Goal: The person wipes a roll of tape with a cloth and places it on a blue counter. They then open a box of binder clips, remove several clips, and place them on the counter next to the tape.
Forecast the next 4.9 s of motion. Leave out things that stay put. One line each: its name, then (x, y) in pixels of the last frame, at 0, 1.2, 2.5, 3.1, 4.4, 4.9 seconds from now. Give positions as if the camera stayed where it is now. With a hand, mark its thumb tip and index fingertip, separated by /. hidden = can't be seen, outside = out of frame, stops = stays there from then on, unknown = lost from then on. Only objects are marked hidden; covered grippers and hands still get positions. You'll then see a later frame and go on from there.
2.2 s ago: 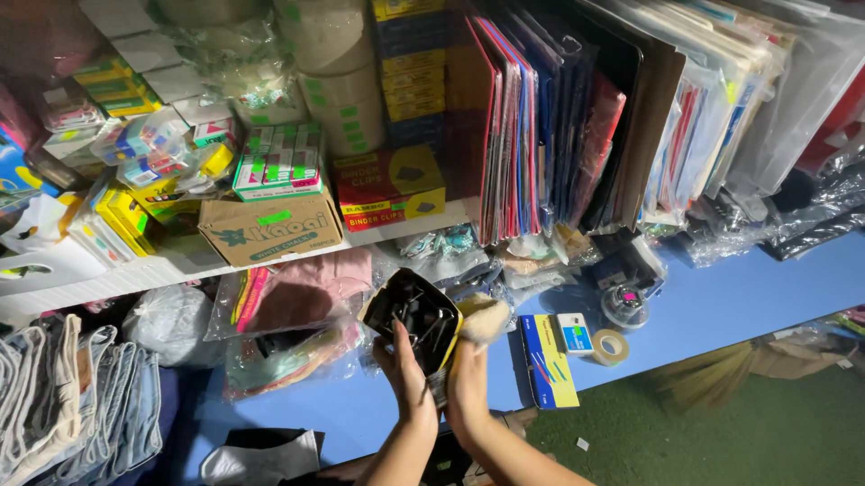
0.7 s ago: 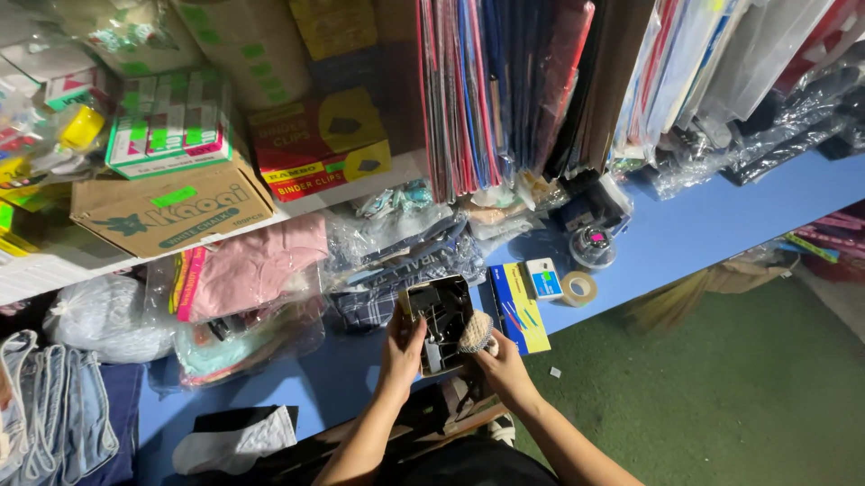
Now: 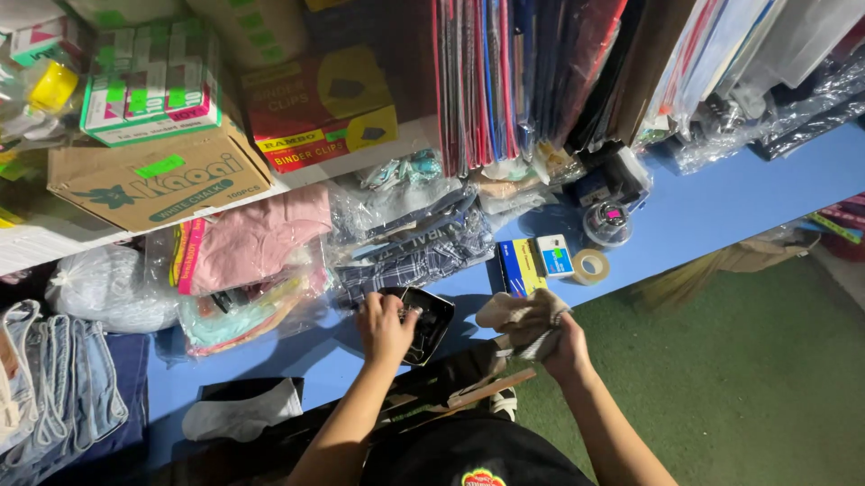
open box of binder clips: (422, 325) (484, 343) stops
beige knitted cloth: (523, 321) (457, 298) (496, 284) (460, 299) (553, 314) (537, 323)
black binder clip: hidden (442, 302) (458, 292) hidden (483, 284) (483, 284)
left hand: (413, 309)/(397, 304) (440, 321)/(438, 316) (440, 302)/(437, 301) (441, 309)/(440, 306) (422, 317)/(420, 315) (428, 315)/(425, 315)
right hand: (556, 308)/(534, 296) (456, 301)/(452, 294) (507, 260)/(502, 264) (465, 303)/(457, 291) (595, 309)/(575, 293) (568, 320)/(543, 305)

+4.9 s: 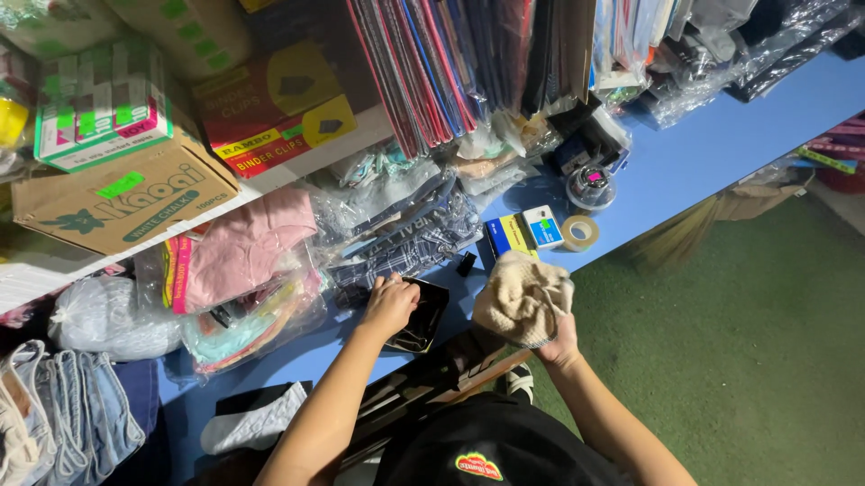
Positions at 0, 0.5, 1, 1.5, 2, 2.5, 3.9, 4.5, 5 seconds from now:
beige knitted cloth: (523, 298) (494, 297) (473, 289) (495, 286) (501, 284) (496, 297) (513, 303) (469, 301) (496, 293)
black binder clip: hidden (456, 294) (455, 282) (453, 269) (468, 281) hidden (451, 256) stops
black binder clip: hidden hidden hidden hidden hidden hidden hidden (448, 286) (474, 274)
left hand: (415, 304)/(411, 305) (441, 303)/(439, 293) (442, 289)/(437, 302) (427, 280)/(430, 298) (455, 289)/(458, 300) (484, 311)/(479, 309) (406, 315)/(400, 301) (450, 280)/(446, 265) (465, 300)/(464, 311)
right hand: (553, 290)/(527, 280) (486, 287)/(476, 293) (460, 309)/(462, 271) (520, 268)/(498, 258) (526, 266)/(505, 259) (488, 300)/(483, 289) (506, 275)/(492, 267) (458, 303)/(466, 276) (490, 278)/(484, 270)

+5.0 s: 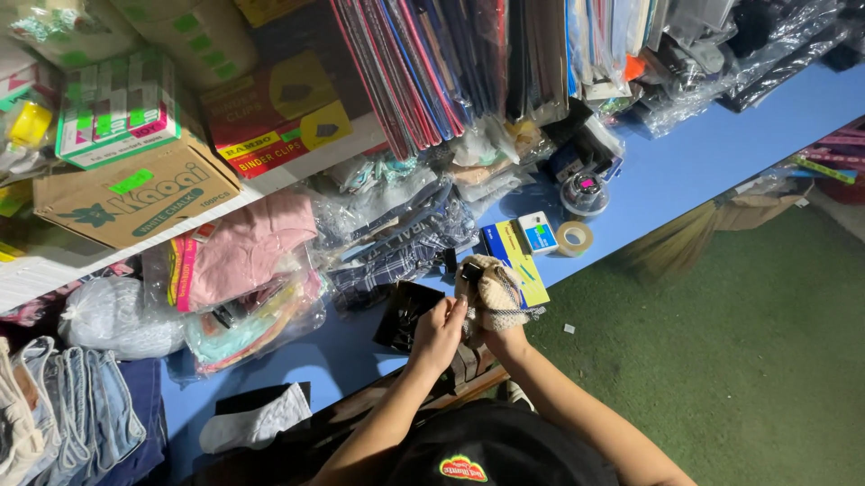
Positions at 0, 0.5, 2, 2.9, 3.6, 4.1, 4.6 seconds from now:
beige knitted cloth: (493, 294) (493, 300) (492, 316) (558, 288) (483, 318) (457, 328) (472, 311)
black binder clip: hidden hidden hidden hidden (413, 311) (444, 290) (443, 286)
left hand: (463, 300)/(462, 312) (438, 298)/(440, 308) (469, 295)/(471, 302) (400, 329)/(391, 315) (406, 304)/(394, 300) (440, 293)/(435, 280) (429, 278)/(423, 281)
right hand: (488, 279)/(482, 272) (470, 324)/(477, 288) (507, 286)/(488, 289) (540, 289)/(543, 268) (461, 318)/(475, 305) (439, 327)/(438, 313) (456, 308)/(455, 298)

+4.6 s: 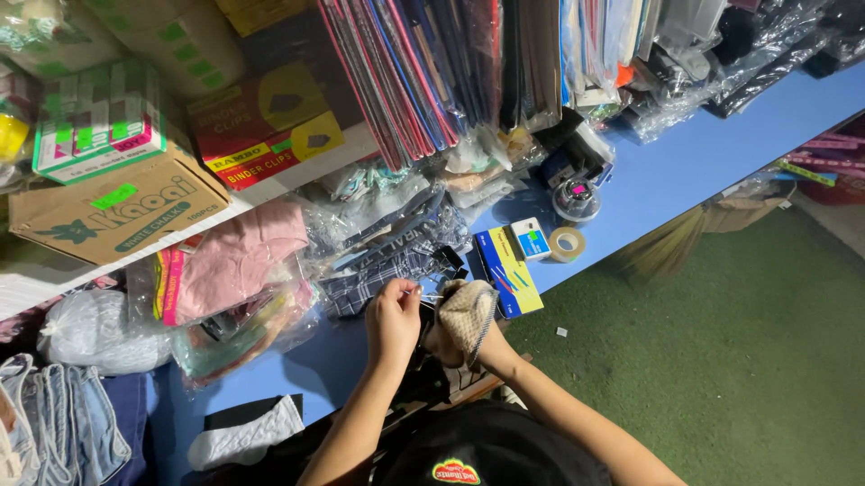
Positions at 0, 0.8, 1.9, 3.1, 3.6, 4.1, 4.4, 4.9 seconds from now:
beige knitted cloth: (462, 320) (468, 309) (521, 329) (467, 310) (461, 327) (466, 302) (464, 328) (528, 320)
black binder clip: (432, 296) (454, 325) hidden hidden hidden hidden hidden hidden
black binder clip: hidden hidden hidden (441, 325) (460, 311) (438, 280) (426, 274) (413, 265)
left hand: (419, 288)/(413, 291) (452, 327)/(447, 331) (393, 350)/(395, 337) (434, 327)/(433, 325) (437, 327)/(441, 336) (438, 335)/(436, 296) (417, 314)/(420, 290) (412, 269)/(406, 261)
right hand: (446, 318)/(445, 308) (465, 298)/(460, 296) (530, 284)/(506, 309) (449, 314)/(450, 307) (454, 309)/(453, 283) (441, 303)/(445, 293) (451, 329)/(450, 319) (524, 296)/(521, 294)

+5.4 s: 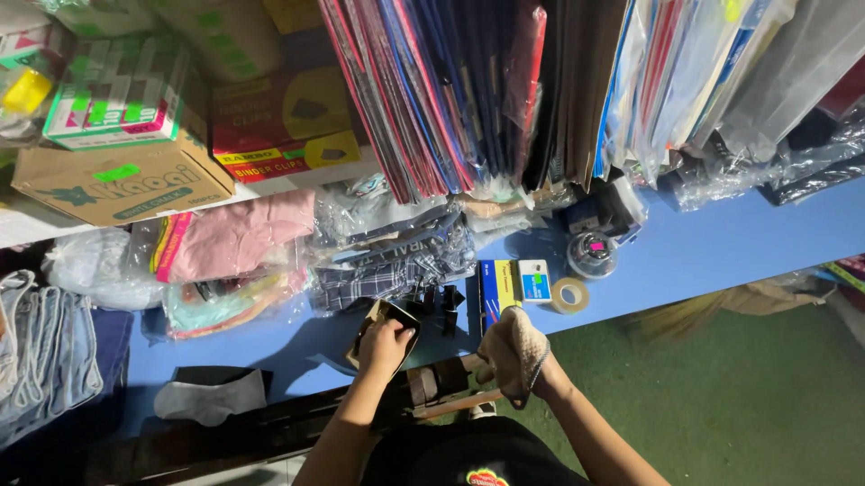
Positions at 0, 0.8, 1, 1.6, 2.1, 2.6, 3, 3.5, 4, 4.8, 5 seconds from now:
beige knitted cloth: (514, 352) (421, 338) (425, 349) (447, 351) (504, 354) (489, 356) (473, 355) (460, 350) (487, 351) (512, 357) (517, 357)
black binder clip: hidden hidden (403, 338) (424, 362) (433, 280) hidden hidden hidden hidden hidden hidden
black binder clip: hidden hidden hidden hidden hidden hidden hidden (429, 328) (459, 350) (437, 296) (451, 282)
left hand: (413, 333)/(401, 331) (401, 329)/(409, 324) (401, 344)/(399, 327) (404, 350)/(407, 329) (426, 286)/(419, 267) (385, 326)/(385, 321) (387, 326)/(388, 324) (425, 327)/(422, 328) (457, 352)/(448, 358) (438, 313)/(431, 328) (439, 290)/(428, 290)
right hand: (501, 332)/(496, 336) (404, 342)/(409, 319) (401, 339)/(410, 329) (435, 331)/(443, 322) (528, 317)/(495, 331) (496, 309)/(462, 346) (489, 330)/(471, 323) (458, 346)/(454, 333) (476, 339)/(480, 333) (526, 329)/(521, 323) (538, 331)/(529, 326)

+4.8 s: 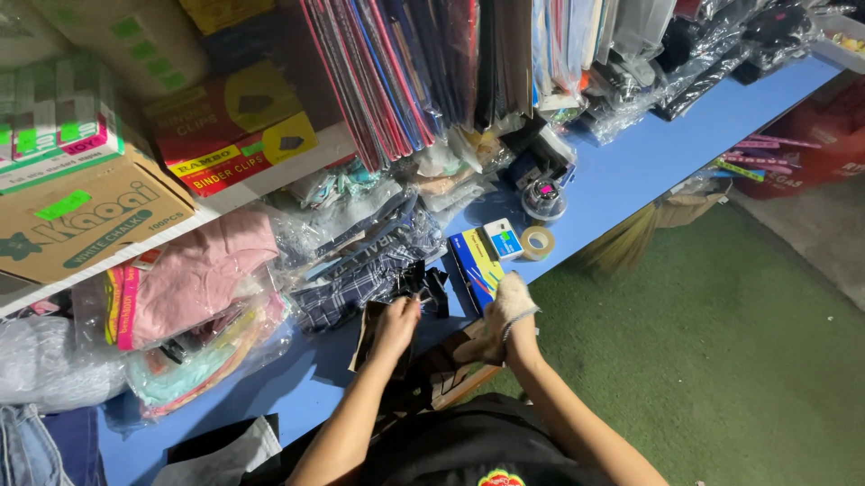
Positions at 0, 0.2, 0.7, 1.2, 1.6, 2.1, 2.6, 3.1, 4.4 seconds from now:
beige knitted cloth: (500, 319) (505, 316) (498, 315) (460, 345) (469, 330) (457, 335) (462, 336) (489, 314) (499, 304)
black binder clip: (414, 283) (422, 268) hidden hidden hidden hidden hidden hidden hidden
black binder clip: hidden hidden hidden (410, 326) (434, 319) (435, 337) (460, 310) (416, 268) hidden
left hand: (419, 299)/(417, 316) (413, 278)/(402, 283) (391, 333)/(393, 328) (408, 329)/(407, 324) (430, 330)/(422, 314) (429, 328)/(423, 340) (434, 310)/(430, 326) (408, 266)/(397, 266) (398, 339)/(391, 337)
right hand: (504, 289)/(498, 284) (515, 285)/(506, 284) (498, 284)/(489, 308) (454, 331)/(448, 338) (461, 313)/(458, 312) (451, 307)/(447, 304) (467, 289)/(458, 284) (500, 267)/(488, 273) (472, 295)/(485, 295)

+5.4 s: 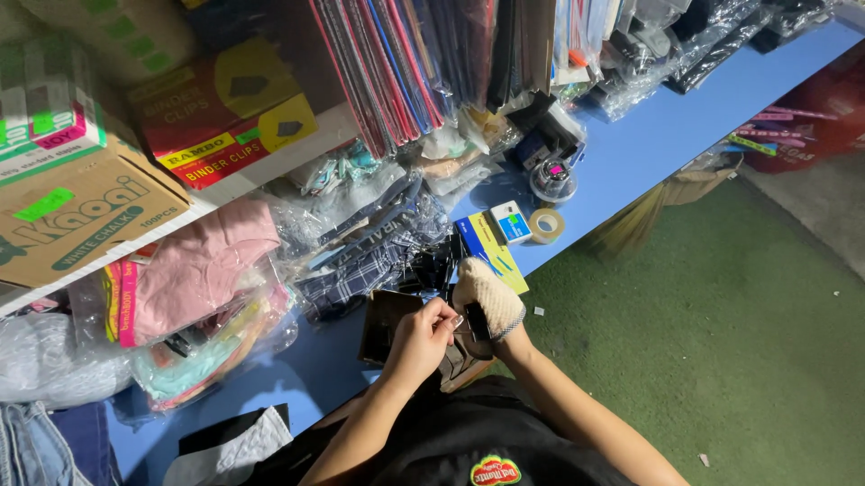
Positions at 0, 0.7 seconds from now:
beige knitted cloth: (488, 300) (516, 310)
black binder clip: (474, 320) (395, 272)
left hand: (457, 318)/(454, 322) (397, 277)/(386, 266)
right hand: (471, 301)/(472, 286) (516, 288)/(516, 272)

